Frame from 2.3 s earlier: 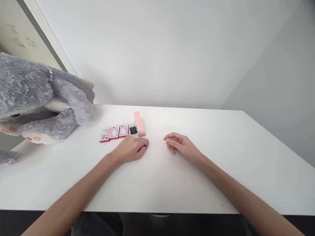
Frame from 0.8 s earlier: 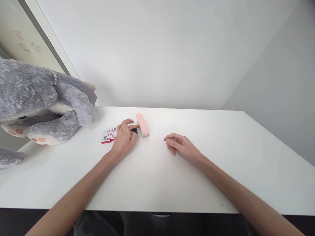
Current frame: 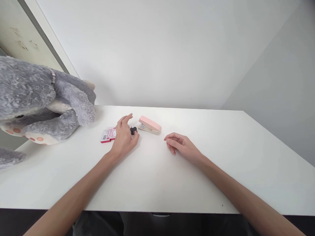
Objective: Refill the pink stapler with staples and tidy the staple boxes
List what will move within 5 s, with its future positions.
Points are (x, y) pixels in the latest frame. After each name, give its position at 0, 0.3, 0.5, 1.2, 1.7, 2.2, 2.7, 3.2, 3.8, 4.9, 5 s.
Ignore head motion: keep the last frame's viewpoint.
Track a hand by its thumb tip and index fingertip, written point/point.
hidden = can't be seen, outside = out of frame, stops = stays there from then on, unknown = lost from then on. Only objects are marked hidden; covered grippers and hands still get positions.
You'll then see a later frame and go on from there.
pink stapler: (150, 125) (151, 125) (159, 129) (164, 131) (167, 135) (163, 143) (163, 146) (164, 145) (164, 145) (167, 143) (168, 143)
left hand: (135, 133)/(134, 116) (138, 137)/(141, 118) (141, 140)/(147, 121) (143, 144)/(151, 131) (143, 145)/(154, 136) (157, 147)/(155, 145) (160, 152)/(146, 153) (161, 152)/(147, 153) (161, 153)/(154, 154) (161, 151)/(160, 149) (160, 149)/(159, 149)
right hand: (167, 140)/(165, 143) (167, 140)/(165, 143) (169, 136)/(168, 141) (169, 138)/(170, 128) (168, 138)/(169, 130) (163, 145)/(164, 141) (161, 150)/(161, 145) (162, 148)/(162, 144) (164, 146)/(162, 142) (170, 139)/(166, 135) (172, 137)/(168, 135)

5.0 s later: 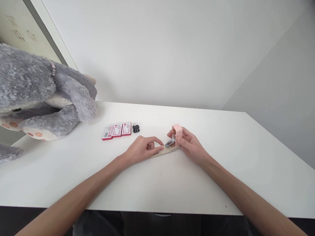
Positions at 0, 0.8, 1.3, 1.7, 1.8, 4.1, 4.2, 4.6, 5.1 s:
red and white staple box: (127, 129) (127, 129) (127, 129) (127, 129) (127, 129) (123, 122) (128, 125) (139, 135) (154, 156)
left hand: (163, 148)/(162, 148) (161, 146)/(160, 148) (161, 146)/(159, 148) (160, 145)/(159, 148) (160, 145)/(159, 148) (108, 113)/(126, 119) (114, 116)/(130, 120) (130, 128)/(142, 130) (155, 165)/(163, 149)
right hand: (177, 136)/(172, 134) (180, 131)/(176, 131) (181, 132)/(177, 131) (182, 132)/(178, 132) (182, 132)/(178, 132) (187, 132)/(185, 128) (187, 132)/(185, 128) (188, 130)/(186, 126) (165, 157)/(162, 147)

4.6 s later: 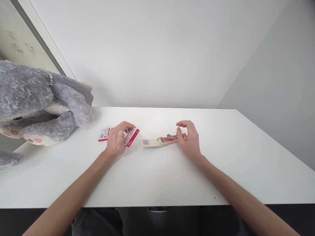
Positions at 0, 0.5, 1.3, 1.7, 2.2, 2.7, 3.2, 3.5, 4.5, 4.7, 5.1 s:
red and white staple box: (131, 136) (145, 154) (151, 146) (152, 143) (156, 136) (157, 134) (158, 133) (160, 132) (164, 128) (165, 128) (163, 129)
left hand: (122, 130)/(135, 132) (146, 163)/(154, 148) (155, 154)/(153, 140) (156, 152)/(153, 139) (152, 143)/(151, 135) (147, 140)/(151, 135) (147, 139)/(150, 133) (148, 139)/(150, 137) (150, 142)/(150, 142) (151, 145)/(152, 144) (151, 146)/(153, 144)
right hand: (178, 130)/(176, 126) (155, 155)/(153, 147) (158, 146)/(159, 141) (159, 144)/(158, 141) (166, 141)/(165, 140) (168, 138)/(167, 139) (167, 137)/(168, 139) (167, 136)/(169, 137) (170, 131)/(173, 133) (172, 128)/(174, 131) (170, 130)/(172, 123)

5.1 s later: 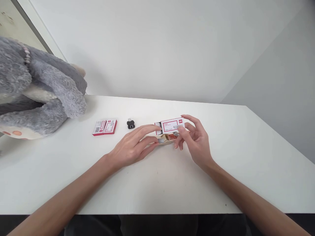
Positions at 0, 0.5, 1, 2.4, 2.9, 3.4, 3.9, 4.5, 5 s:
red and white staple box: (172, 126) (171, 127) (171, 126) (172, 129) (156, 150) (161, 141) (120, 112) (120, 122) (119, 122)
strip of metal staples: (161, 140) (162, 141) (162, 141) (162, 142) (164, 140) (165, 138) (166, 136) (178, 133) hidden
left hand: (155, 145)/(158, 143) (156, 143)/(158, 142) (156, 144)/(158, 143) (156, 144)/(159, 142) (157, 144)/(158, 142) (152, 139)/(155, 132) (116, 111)/(113, 107) (116, 117)/(118, 114) (144, 133)/(144, 127)
right hand: (179, 127)/(181, 118) (178, 128)/(178, 118) (179, 127)/(178, 118) (173, 134)/(170, 132) (164, 151)/(160, 146) (165, 144)/(164, 141) (168, 138)/(169, 145) (182, 128)/(188, 138) (185, 124)/(186, 123)

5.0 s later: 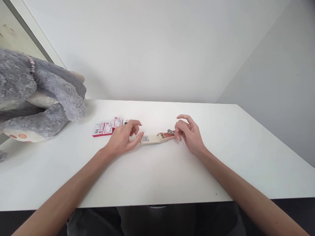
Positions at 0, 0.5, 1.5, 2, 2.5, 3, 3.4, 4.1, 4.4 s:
pink stapler: (162, 137) (161, 137) (158, 133) (158, 132) (158, 133) (158, 134) (157, 134) (163, 125) (166, 131)
left hand: (141, 133)/(140, 128) (148, 143)/(146, 131) (143, 129)/(143, 126) (142, 128)/(142, 124) (142, 127)/(142, 124) (144, 129)/(144, 126) (142, 125)/(141, 124) (146, 129)/(147, 126) (150, 136)/(151, 131)
right hand: (176, 123)/(178, 122) (177, 121)/(174, 124) (170, 129)/(169, 129) (168, 135)/(168, 135) (168, 136)/(166, 135) (166, 137)/(164, 134) (165, 136)/(165, 131) (177, 122)/(178, 121) (172, 127)/(173, 122)

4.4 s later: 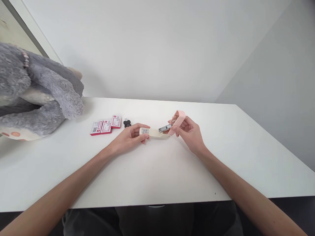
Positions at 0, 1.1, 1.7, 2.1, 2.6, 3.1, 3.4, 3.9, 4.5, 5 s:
pink stapler: (165, 130) (160, 135) (166, 128) (171, 125) stops
red and white staple box: (116, 122) (116, 122) (116, 122) (116, 122) (117, 122) (118, 122) (124, 121) (122, 123) stops
red and white staple box: (107, 127) (107, 127) (107, 127) hidden hidden hidden hidden hidden (111, 125) (112, 122)
red and white staple box with barcode: (96, 128) (96, 128) (96, 128) (96, 128) (95, 129) hidden hidden hidden hidden (107, 123)
left hand: (150, 135)/(150, 129) (153, 144)/(154, 136) (142, 129)/(143, 123) (130, 122)/(120, 112) (121, 120)/(120, 116) (113, 113)/(114, 112) (122, 118)/(126, 115) (122, 119)/(120, 119) (113, 116)/(111, 117) (122, 124)/(117, 116)
right hand: (172, 126)/(173, 121) (159, 139)/(159, 132) (166, 130)/(166, 125) (171, 126)/(170, 123) unknown

